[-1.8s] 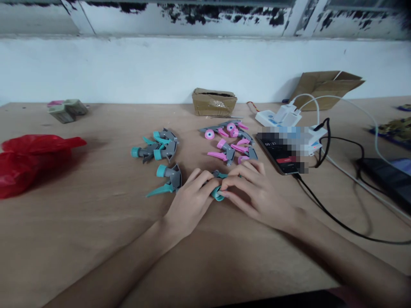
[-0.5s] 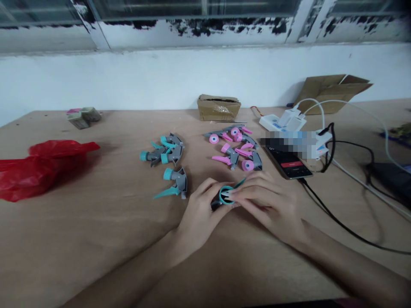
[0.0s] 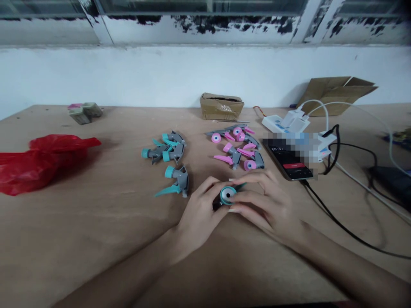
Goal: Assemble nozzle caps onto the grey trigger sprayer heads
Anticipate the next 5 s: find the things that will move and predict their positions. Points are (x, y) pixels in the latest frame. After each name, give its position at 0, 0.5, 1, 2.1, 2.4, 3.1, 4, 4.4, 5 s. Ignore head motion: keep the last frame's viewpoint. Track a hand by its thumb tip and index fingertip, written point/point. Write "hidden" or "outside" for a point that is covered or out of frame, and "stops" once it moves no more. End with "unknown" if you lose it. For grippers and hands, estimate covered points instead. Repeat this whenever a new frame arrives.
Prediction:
grey trigger sprayer head with teal cap: (227, 195) (228, 193) (232, 180) (229, 186) (229, 187) (226, 188) (180, 168) (186, 168) (191, 156)
grey trigger sprayer head with teal cap: (179, 180) (179, 180) (179, 180) (179, 180) (179, 180) (179, 180) (165, 196) (167, 191) (170, 168)
left hand: (231, 202)/(237, 190) (226, 201)/(234, 182) (226, 191)/(221, 167) (217, 190)/(219, 188) (215, 189)/(219, 186) (218, 186)/(215, 190) (147, 144)/(149, 137) unknown
right hand: (234, 209)/(231, 202) (228, 209)/(234, 176) (237, 188)/(236, 183) (234, 189)/(235, 188) (232, 192)/(232, 191) (233, 200)/(228, 197) (158, 220)/(156, 181) (152, 217)/(160, 173) (155, 184)/(166, 154)

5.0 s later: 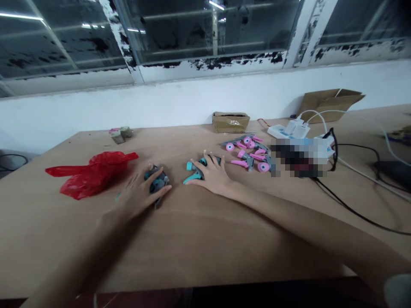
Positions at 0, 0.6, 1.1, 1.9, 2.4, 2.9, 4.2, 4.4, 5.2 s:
grey trigger sprayer head with teal cap: (211, 162) (190, 157) stops
grey trigger sprayer head with teal cap: (196, 171) (180, 166) stops
grey trigger sprayer head with teal cap: hidden (238, 195) (247, 191) (244, 192) (244, 192) (241, 193) (259, 183) stops
grey trigger sprayer head with teal cap: hidden (236, 178) (246, 175) (251, 168) stops
grey trigger sprayer head with teal cap: hidden (209, 186) (214, 183) (220, 179) stops
right hand: (187, 184)/(191, 160) (198, 166)/(194, 151) (255, 169)/(252, 164) (252, 174)/(251, 172) (252, 176)/(250, 174) (245, 207)/(236, 186) (259, 173)/(253, 184) stops

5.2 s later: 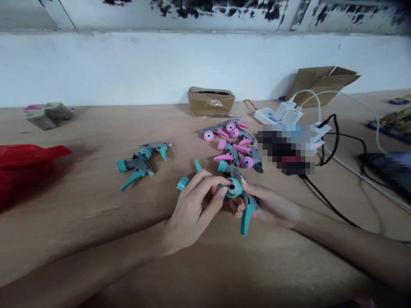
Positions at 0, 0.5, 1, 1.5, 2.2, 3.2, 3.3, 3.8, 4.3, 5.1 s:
grey trigger sprayer head with teal cap: (242, 197) (245, 206) (254, 209) (251, 210) (246, 213) (249, 220) (249, 220) (249, 223) (248, 231) (247, 231)
left hand: (223, 192)/(231, 187) (230, 209)/(236, 199) (242, 218)/(245, 204) (237, 222)/(242, 207) (236, 208)/(237, 206) (240, 217)/(242, 211) (238, 217)/(243, 211) (238, 218)/(243, 214) (234, 220)/(227, 213) (233, 224)/(228, 230)
right hand: (240, 183)/(238, 196) (238, 198)/(236, 209) (248, 209)/(241, 205) (247, 214)/(237, 193) (241, 225)/(227, 194) (240, 226)/(230, 209) (239, 225)/(229, 209) (238, 232)/(230, 212) (238, 229)/(231, 217) (235, 232)/(236, 221)

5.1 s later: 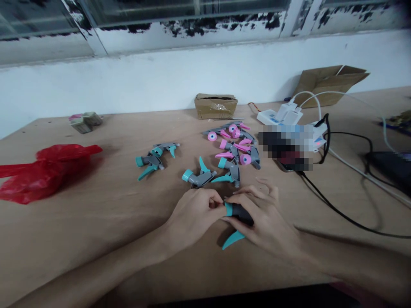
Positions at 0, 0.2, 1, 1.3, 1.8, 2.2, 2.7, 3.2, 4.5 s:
grey trigger sprayer head with teal cap: (239, 216) (248, 205) (237, 215) (238, 215) (239, 214) (238, 215) (238, 216) (238, 216) (241, 227)
left hand: (226, 209)/(223, 215) (213, 200)/(213, 206) (222, 211)/(217, 216) (222, 215)/(224, 216) (222, 216)/(226, 212) (223, 216)/(226, 214) (223, 214)/(228, 211) (220, 215)/(220, 205) (230, 222)/(231, 208)
right hand: (229, 216)/(229, 206) (235, 206)/(240, 194) (231, 223)/(231, 202) (230, 226)/(231, 204) (231, 222)/(232, 203) (229, 225)/(234, 208) (228, 225)/(237, 210) (228, 222)/(240, 213) (229, 234)/(246, 219)

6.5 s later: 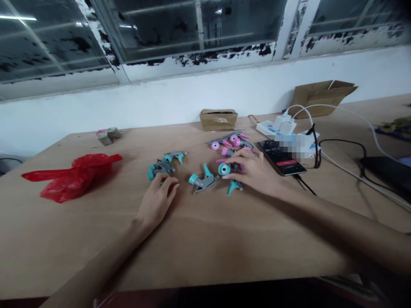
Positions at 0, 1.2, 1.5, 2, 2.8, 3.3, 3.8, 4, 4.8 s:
grey trigger sprayer head with teal cap: (231, 175) (242, 207) (241, 207) (240, 207) (243, 202) (236, 199) (236, 198) (236, 198) (237, 202)
left hand: (179, 187)/(179, 184) (235, 209)/(237, 205) (236, 211)/(237, 201) (227, 206)/(228, 206) (216, 197)/(219, 201) (227, 198)/(226, 204) (227, 202)/(231, 197) (225, 203)/(229, 198) (228, 209)/(231, 208)
right hand: (226, 176)/(224, 166) (235, 216)/(226, 198) (235, 215)/(227, 203) (237, 211)/(231, 200) (237, 206)/(236, 197) (234, 212)/(231, 194) (234, 211)/(231, 195) (234, 212)/(231, 196) (234, 216)/(231, 199)

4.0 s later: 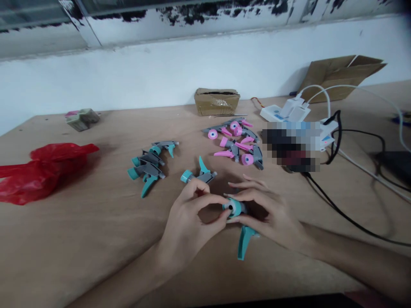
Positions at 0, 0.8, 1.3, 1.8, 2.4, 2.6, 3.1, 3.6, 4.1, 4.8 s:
grey trigger sprayer head with teal cap: (240, 212) (242, 218) (246, 218) (244, 232) (242, 240) (241, 235) (122, 156) (127, 200) stops
grey trigger sprayer head with teal cap: (200, 176) (200, 176) (200, 176) (200, 176) (200, 176) (200, 176) (200, 176) (200, 176) (226, 191) (241, 204)
left hand: (224, 210)/(229, 204) (227, 217)/(231, 216) (234, 214)/(235, 213) (249, 225)/(235, 206) (244, 236)/(245, 231) (242, 230)/(240, 226) (116, 141)/(118, 139) (175, 175)/(188, 163) (229, 202)/(226, 188) (234, 211)/(233, 198)
right hand: (234, 221)/(231, 203) (235, 226)/(232, 207) (236, 225)/(234, 205) (239, 225)/(241, 206) (239, 230)/(239, 212) (238, 227)/(238, 205) (240, 205)/(237, 185) (237, 206)/(235, 189) (229, 232)/(226, 190) (238, 212)/(232, 198)

